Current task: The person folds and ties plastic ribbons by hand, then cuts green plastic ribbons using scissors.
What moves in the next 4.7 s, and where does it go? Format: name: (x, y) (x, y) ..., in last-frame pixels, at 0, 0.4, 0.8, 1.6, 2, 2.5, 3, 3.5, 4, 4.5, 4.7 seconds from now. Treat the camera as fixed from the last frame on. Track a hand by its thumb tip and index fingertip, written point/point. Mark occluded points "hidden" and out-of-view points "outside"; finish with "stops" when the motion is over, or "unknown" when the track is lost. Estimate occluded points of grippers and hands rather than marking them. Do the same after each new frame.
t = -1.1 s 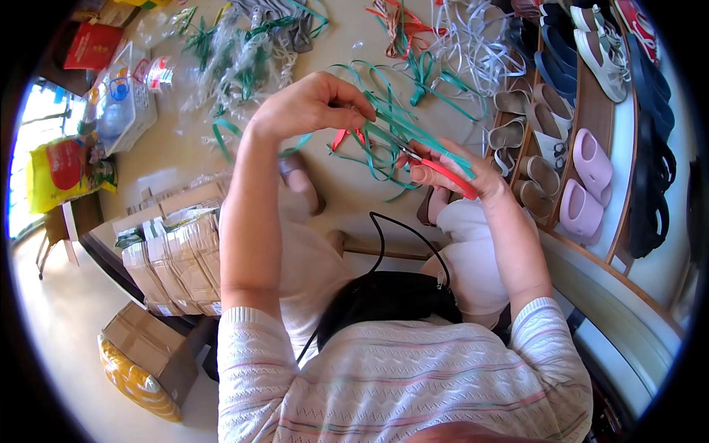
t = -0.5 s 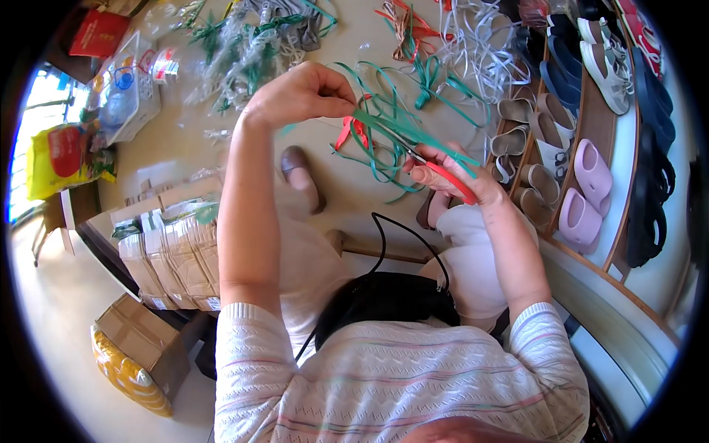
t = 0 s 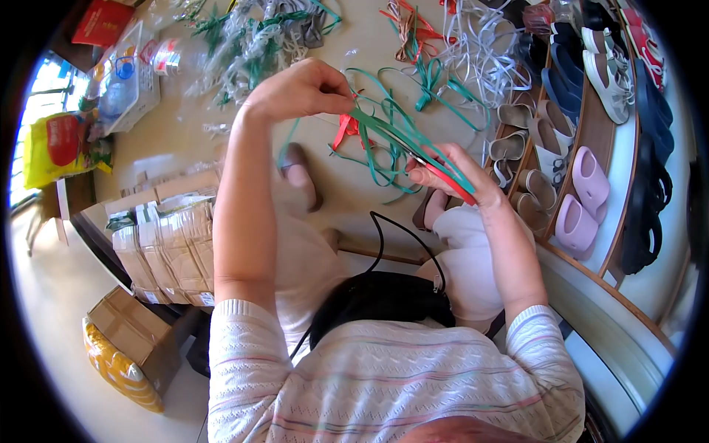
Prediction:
red-handled scissors: (427, 165) (422, 162) (418, 163) (420, 160) (423, 158) (430, 159) (429, 160) (438, 152) (465, 144) (463, 158) (464, 156)
green plastic ribbon: (377, 124) (378, 122) (374, 119) (381, 121) (385, 121) (385, 120) (386, 122) (383, 110) (389, 96) (396, 115) (399, 118)
left hand: (351, 111)/(344, 112) (358, 109)/(352, 109) (352, 107)/(345, 109) (366, 114)/(361, 113) (373, 114)/(369, 115) (370, 107)/(363, 110) (370, 110)/(363, 109) (367, 106)/(359, 112) (365, 100)/(363, 98) (378, 110)/(375, 112) (382, 113)/(380, 116)
right hand: (410, 176)/(412, 172) (405, 173)/(408, 173) (401, 173)/(403, 172) (402, 170)/(401, 168) (404, 171)/(404, 162) (412, 169)/(409, 164) (411, 172)/(412, 166) (428, 164)/(420, 160) (459, 157)/(452, 143) (454, 177)/(449, 157) (453, 175)/(449, 155)

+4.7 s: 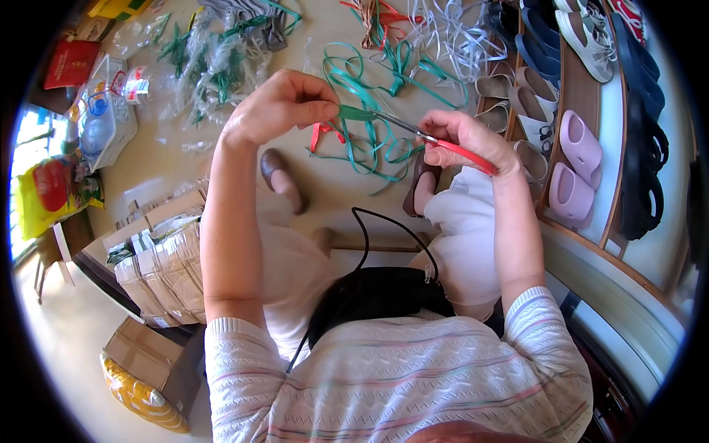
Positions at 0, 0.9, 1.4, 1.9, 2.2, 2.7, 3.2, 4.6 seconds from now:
red-handled scissors: (434, 141) (428, 147) (427, 140) (437, 141) (417, 142) (419, 138) (415, 141) (414, 130)
green plastic ribbon: (354, 113) (356, 121) (339, 102) (354, 93) (338, 66) (333, 63) (357, 74) (364, 64)
left hand: (335, 112)/(335, 114) (340, 119)/(341, 122) (320, 74)/(326, 79) (328, 65)/(336, 65) (313, 37)/(316, 24) (319, 42)/(322, 38) (347, 58)/(351, 55) (360, 55)/(354, 42)
right hand: (423, 163)/(419, 141) (417, 169)/(414, 145) (415, 164)/(411, 140) (427, 169)/(422, 138) (401, 161)/(405, 139) (400, 154)/(403, 129) (395, 160)/(402, 137) (406, 131)/(394, 136)

